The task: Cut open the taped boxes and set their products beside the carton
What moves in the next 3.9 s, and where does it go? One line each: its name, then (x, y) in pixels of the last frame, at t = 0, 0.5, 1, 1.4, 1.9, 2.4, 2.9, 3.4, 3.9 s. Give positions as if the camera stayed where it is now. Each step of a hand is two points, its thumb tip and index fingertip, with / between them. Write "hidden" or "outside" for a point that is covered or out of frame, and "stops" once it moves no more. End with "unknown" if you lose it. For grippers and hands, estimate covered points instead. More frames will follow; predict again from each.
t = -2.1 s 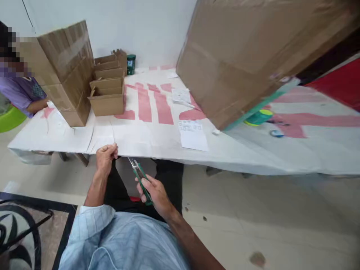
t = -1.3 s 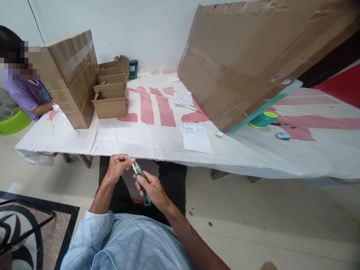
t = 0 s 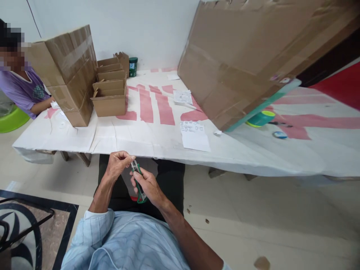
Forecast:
left hand: (138, 157)/(130, 164) (138, 160)/(132, 165) (132, 153)/(126, 161) (132, 155)/(131, 163) (135, 161)/(130, 166) (139, 166)/(133, 169) (137, 162)/(130, 167) (128, 158)/(125, 163) (130, 161)/(127, 167)
right hand: (132, 172)/(131, 176) (131, 173)/(131, 177) (132, 173)/(131, 178) (134, 173)/(133, 177) (135, 175)/(133, 178) (134, 178)/(137, 185) (134, 177)/(136, 183) (136, 176)/(134, 177) (134, 179)/(137, 186)

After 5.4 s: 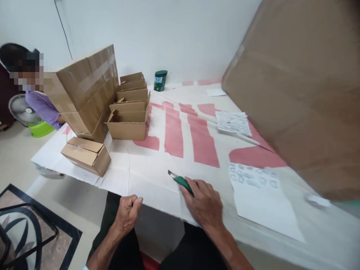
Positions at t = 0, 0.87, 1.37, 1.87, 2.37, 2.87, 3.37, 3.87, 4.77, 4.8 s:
green utility knife: (182, 183) (175, 172) (177, 172) (181, 174) (185, 180) (207, 199) stops
small taped cardboard box: (86, 156) (86, 156) (86, 156) (114, 161) (130, 167) (145, 174) (156, 174) (150, 173) (154, 172) (154, 172)
small white sticker: hidden hidden hidden hidden hidden hidden (137, 173) (137, 171) (152, 171) (152, 171)
right hand: (183, 184)/(183, 178) (182, 177)/(184, 173) (183, 176)/(184, 172) (187, 178)/(186, 173) (183, 182)/(181, 176) (173, 183)/(173, 171) (196, 185)/(189, 177) (192, 173)/(188, 167) (152, 168)/(154, 173) (152, 168)/(154, 173)

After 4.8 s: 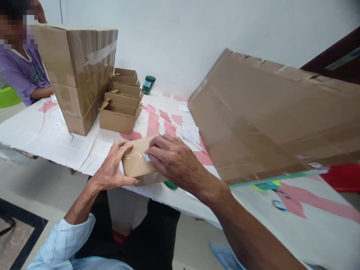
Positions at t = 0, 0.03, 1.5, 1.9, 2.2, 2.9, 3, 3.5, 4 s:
right hand: (149, 154)/(148, 158) (149, 154)/(148, 159) (150, 159)/(152, 165) (150, 158)/(153, 165) (150, 157)/(153, 165) (153, 160)/(155, 165) (153, 159)/(155, 166) (152, 158)/(154, 164) (153, 154)/(154, 162)

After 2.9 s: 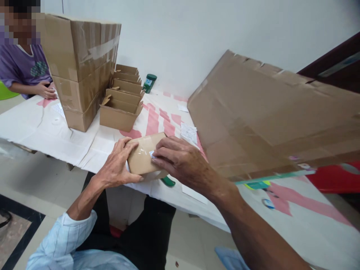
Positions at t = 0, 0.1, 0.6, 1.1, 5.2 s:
right hand: (154, 157)/(155, 162) (154, 156)/(155, 163) (153, 155)/(154, 161) (154, 151)/(155, 159) (200, 176)/(200, 170)

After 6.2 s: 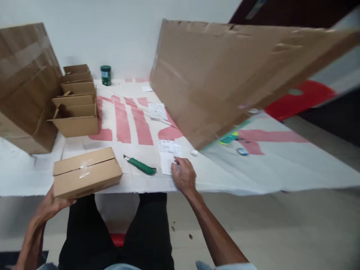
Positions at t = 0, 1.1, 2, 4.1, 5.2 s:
small taped cardboard box: (87, 173) (92, 178) (92, 181) (94, 179) (90, 176)
left hand: (74, 196)/(67, 173) (73, 200)/(64, 178) (75, 200)/(69, 182) (77, 198)/(72, 177) (77, 196)/(70, 163)
right hand: (174, 164)/(171, 159) (137, 173)/(137, 167) (143, 172)/(143, 169) unknown

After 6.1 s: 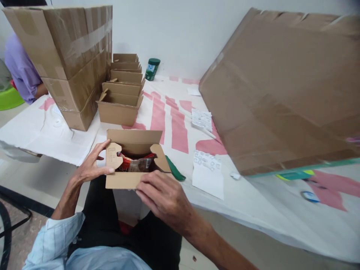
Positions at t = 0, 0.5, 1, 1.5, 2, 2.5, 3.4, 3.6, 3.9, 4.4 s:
small taped cardboard box: (135, 161) (135, 164) (134, 164) (136, 165) (137, 167) (144, 173) stops
red snack packet: (136, 163) (136, 163) (136, 163) (130, 165) (130, 162) (172, 160) (170, 180) (179, 179) (178, 171) (179, 168)
left hand: (114, 168)/(110, 140) (115, 181)/(111, 141) (116, 181)/(111, 141) (117, 182)/(112, 142) (116, 180)/(110, 139) (121, 162)/(116, 133) (140, 111)/(133, 128) (148, 105)/(138, 123) (149, 102)/(139, 120) (158, 146)/(149, 133)
right hand: (139, 185)/(137, 191) (142, 178)/(136, 181) (141, 163)/(139, 164) (143, 161)/(144, 167) (143, 150)/(141, 156) (186, 134)/(182, 138) (167, 159)/(155, 146) (171, 160)/(156, 145) (168, 150)/(159, 142) (169, 144)/(157, 134)

